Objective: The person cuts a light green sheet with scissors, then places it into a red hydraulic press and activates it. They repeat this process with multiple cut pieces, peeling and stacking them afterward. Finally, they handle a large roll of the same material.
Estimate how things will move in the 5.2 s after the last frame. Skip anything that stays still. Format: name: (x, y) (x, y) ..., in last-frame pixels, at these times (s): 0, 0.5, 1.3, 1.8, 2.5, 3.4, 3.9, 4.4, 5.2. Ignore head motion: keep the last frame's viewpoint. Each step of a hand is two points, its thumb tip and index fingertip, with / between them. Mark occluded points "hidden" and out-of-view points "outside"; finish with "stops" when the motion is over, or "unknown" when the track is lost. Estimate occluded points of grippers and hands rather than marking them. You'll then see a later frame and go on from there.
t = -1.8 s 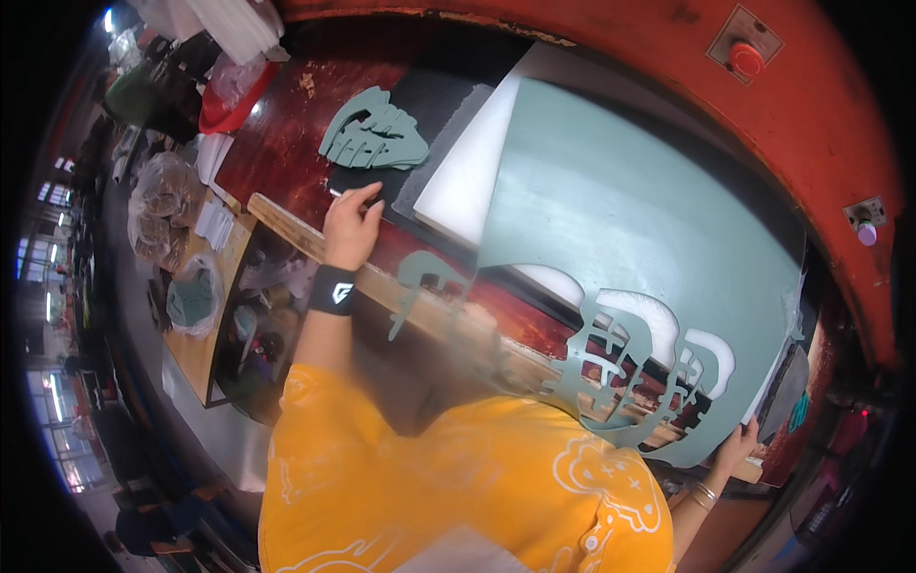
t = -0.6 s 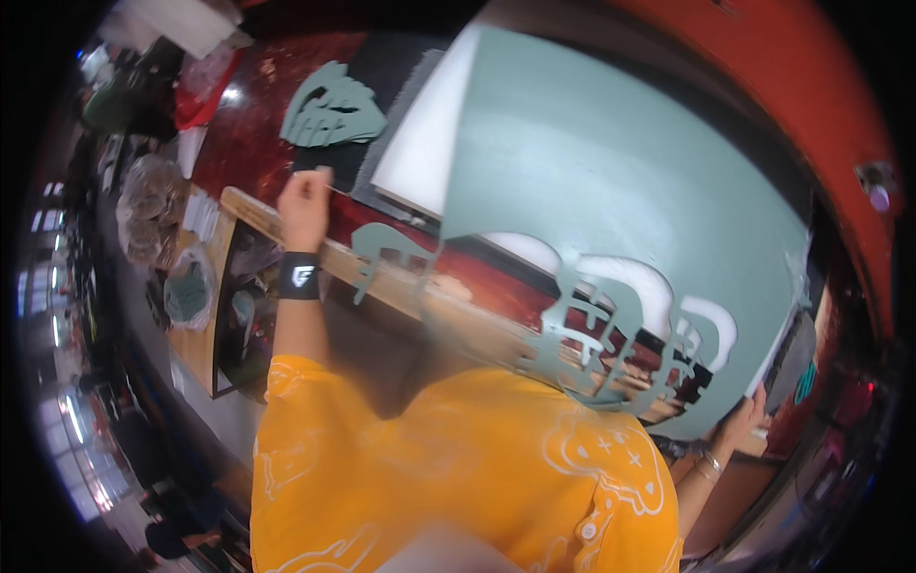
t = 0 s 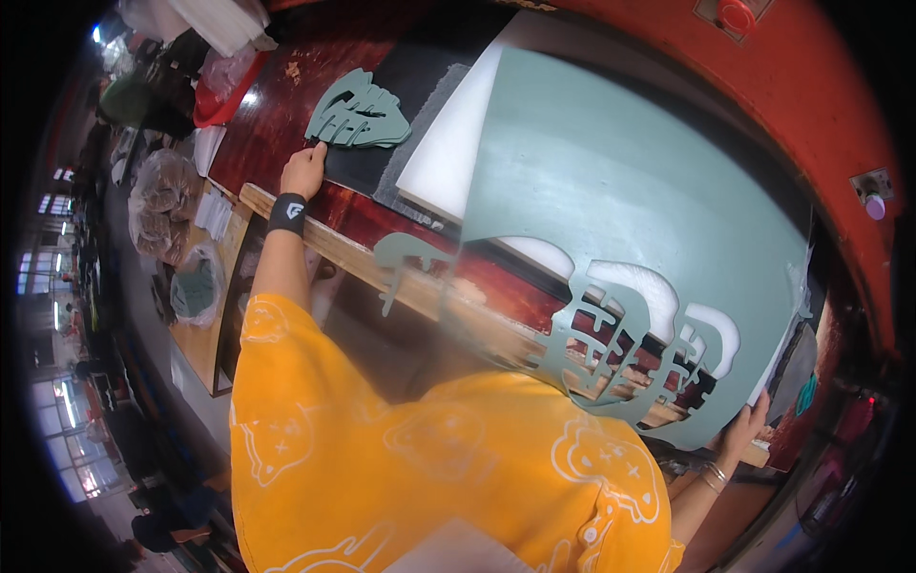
large light green sheet: (630, 222) (617, 228) (680, 269) (692, 290) (658, 256) (616, 209) (616, 206) (620, 192) (607, 326)
grey cutting die: (794, 372) (794, 372) (794, 372) (794, 372) (791, 361) (628, 160) (552, 114) (551, 138) hidden
dark red sliding press table with wooden edge: (501, 294) (501, 294) (501, 294) (501, 294) (501, 294) (501, 294) (501, 294) (501, 294) (525, 284)
left hand: (322, 141)/(319, 156) (309, 148)/(314, 168) (445, 180)/(438, 141) (439, 139)/(437, 138) (463, 221)/(474, 179) (480, 226)/(489, 181) (479, 226)/(487, 180) (471, 230)/(481, 187) (482, 295)/(476, 288)
right hand: (745, 398)/(762, 382) (732, 398)/(764, 378) (731, 398)/(765, 385) (701, 438)/(719, 426) (781, 372)/(802, 354) (601, 220)/(626, 167) (521, 174)/(540, 130) (564, 188)/(594, 143) (842, 394)/(849, 401)

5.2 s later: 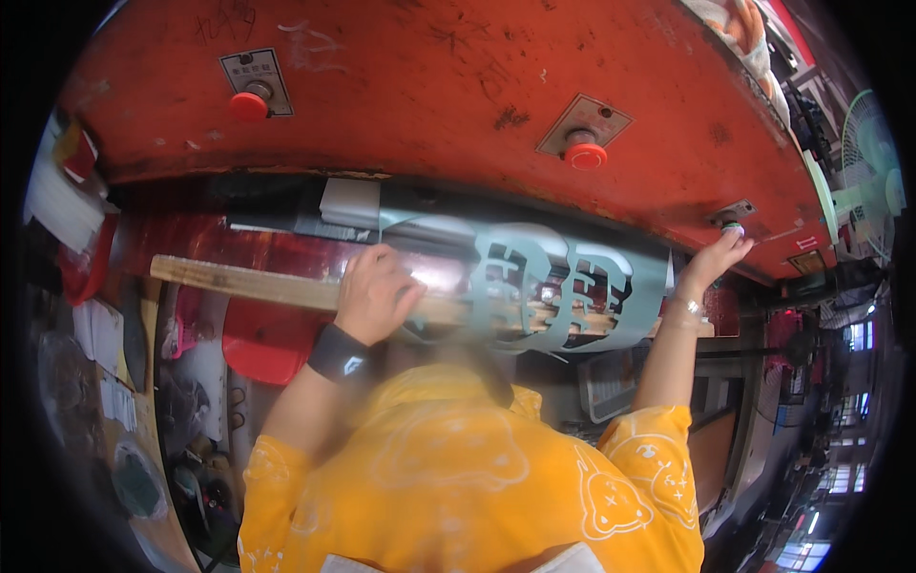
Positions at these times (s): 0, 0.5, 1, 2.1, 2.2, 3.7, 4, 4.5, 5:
large light green sheet: (530, 272) (523, 277) (509, 273) (501, 359) (500, 359) (519, 267) (517, 276) (510, 335) (505, 359)
grey cutting die: hidden hidden (425, 221) (519, 287) (516, 290) hidden hidden (490, 266) (533, 311)
dark red sliding press table with wooden edge: (444, 279) (442, 275) (432, 317) (431, 441) (431, 441) (478, 287) (479, 290) (465, 454) (465, 454)
left hand: (417, 290)/(410, 286) (422, 286)/(403, 289) (413, 342)/(401, 341) (389, 351)/(384, 315) (389, 352)/(387, 316) (456, 299)/(437, 304) (453, 301)/(435, 305) (454, 341)/(440, 316) (477, 378)/(452, 320)
right hand: (733, 226)/(744, 235) (543, 330)/(551, 292) (556, 301)/(561, 270) (499, 351)/(509, 305) (497, 352)/(506, 308) (546, 333)/(559, 295) (542, 338)/(559, 299) (477, 318)/(511, 251) (531, 373)/(546, 307)

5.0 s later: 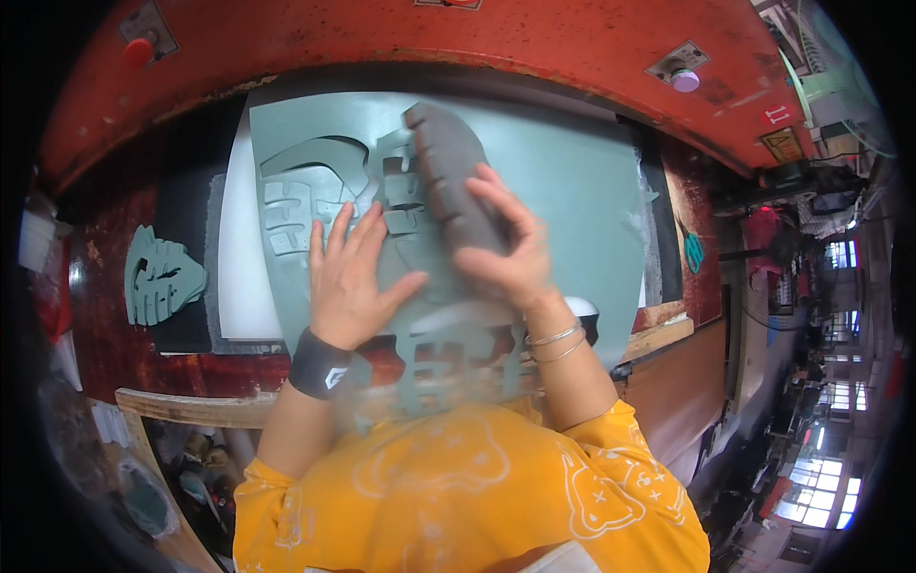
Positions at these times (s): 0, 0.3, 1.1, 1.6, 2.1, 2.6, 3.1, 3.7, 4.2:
large light green sheet: (444, 251) (452, 259) (449, 194) (460, 164) (456, 167) (464, 211) (471, 231) (471, 243) (461, 278)
grey cutting die: (458, 186) (538, 183) (509, 140) (511, 142) (513, 144) (516, 147) (565, 186) (604, 199) (607, 247)
dark red sliding press table with wooden edge: (415, 365) (415, 365) (421, 263) (439, 187) (444, 188) (449, 296) (469, 349) stops
left hand: (415, 277)/(376, 216) (410, 267)/(383, 211) (455, 282)/(451, 270) (442, 193)/(431, 198) (438, 192)/(424, 201) (471, 276)/(460, 255) (519, 284)/(489, 204) (504, 266)/(488, 207) (480, 365)/(475, 349)
right hand: (465, 255)/(474, 181) (525, 239)/(539, 180) (678, 78)/(719, 89) (546, 204)/(549, 181) (529, 218)/(537, 198) (495, 199)/(523, 138) (553, 253)/(566, 195) (582, 247)/(594, 210) (712, 196)/(757, 197)

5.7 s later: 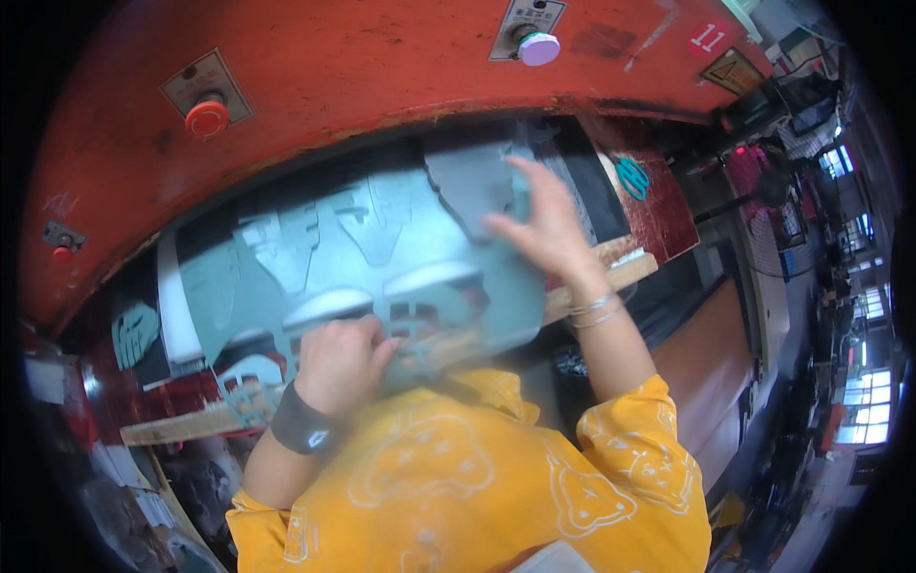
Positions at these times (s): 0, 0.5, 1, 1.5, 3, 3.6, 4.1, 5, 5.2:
large light green sheet: (372, 272) (364, 219) (368, 233) (384, 263) (396, 254) (387, 256) (396, 248) (356, 265) (357, 262)
grey cutting die: (472, 179) (499, 128) (581, 176) (585, 189) stops
bunch of green slotted cut pieces: hidden (459, 181) (459, 181) (459, 181) (312, 70) (375, 243) (343, 193) (310, 109) (262, 95)
left hand: (392, 340)/(381, 318) (466, 249)/(444, 172) (197, 337)/(168, 324) (193, 407)/(180, 384) (267, 39)/(296, 25) (401, 292)/(443, 275) (357, 152)/(373, 155) (237, 67)/(265, 59) (185, 31)/(222, 24)
right hand: (495, 217)/(519, 163) (508, 174)/(517, 140) (578, 215)/(589, 178) (546, 304)/(537, 308) (546, 180)/(543, 198) (541, 183)/(539, 199) (540, 169)/(549, 165) (449, 249)/(442, 243) (454, 246)/(448, 243)

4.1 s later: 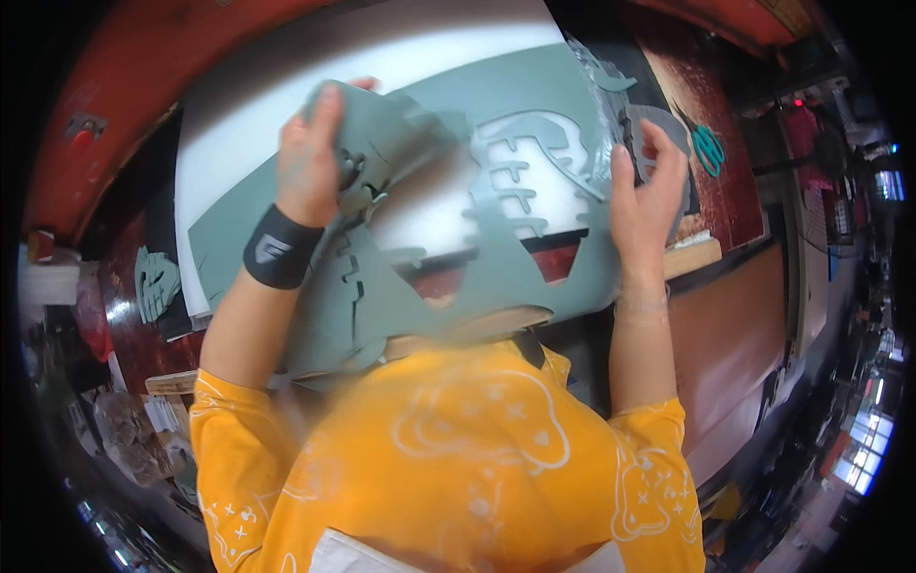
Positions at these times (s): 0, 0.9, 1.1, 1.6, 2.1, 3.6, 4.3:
large light green sheet: (429, 229) (388, 234) (390, 232) (384, 236) (440, 199) (455, 227) (380, 254)
bunch of green slotted cut pieces: (375, 140) (335, 47) (273, 41) (340, 231) (290, 232) (242, 152) (288, 109)
left hand: (377, 113)/(401, 110) (230, 21)/(264, 6) (151, 9)/outside (331, 328)/(360, 307) (300, 306)/(322, 268) (216, 108)/(266, 92) (167, 93)/(196, 93)
right hand: (615, 143)/(626, 136) (494, 222)/(486, 216) (501, 221)/(494, 218) (494, 198)/(487, 192) (457, 210)/(455, 193) (289, 325)/(301, 304) (279, 262)/(273, 257)

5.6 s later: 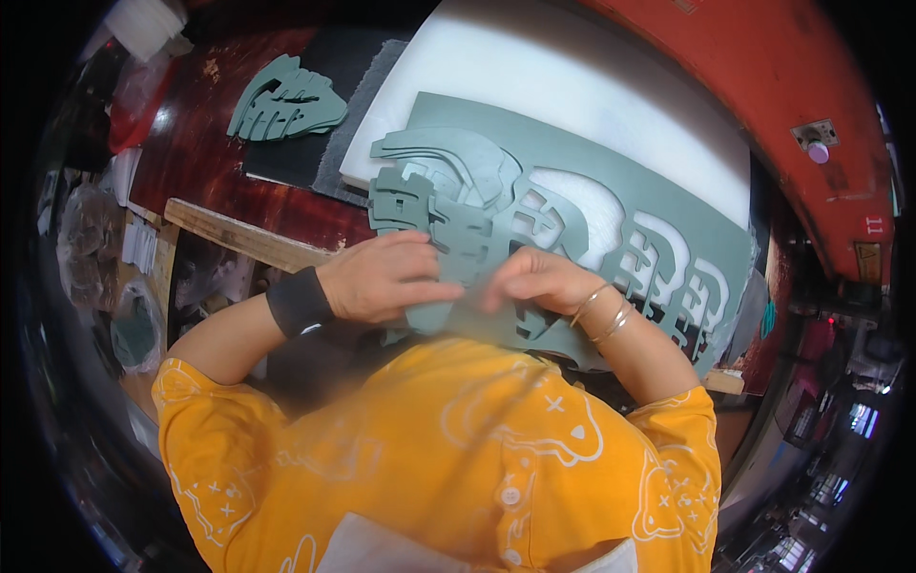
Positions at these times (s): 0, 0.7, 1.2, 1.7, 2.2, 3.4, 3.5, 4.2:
large light green sheet: (558, 236) (585, 246) (585, 246) (585, 246) (585, 246) (572, 252) (570, 253) (564, 234)
bunch of green slotted cut pieces: (437, 208) (451, 128) (444, 107) (475, 133) (475, 140) (458, 89) (435, 64) (201, 9)
left hand: (412, 298)/(458, 291) (414, 68)/(466, 82) (423, 75)/(462, 84) (472, 161)/(492, 140) (449, 156)/(475, 128) (420, 36)/(451, 45) outside/(424, 12) outside
right hand: (506, 287)/(491, 309) (480, 175)/(495, 111) (463, 175)/(497, 133) (484, 186)/(517, 159) (482, 188)/(511, 160) (538, 207)/(550, 214) (542, 210)/(555, 218) (557, 238)/(563, 239)

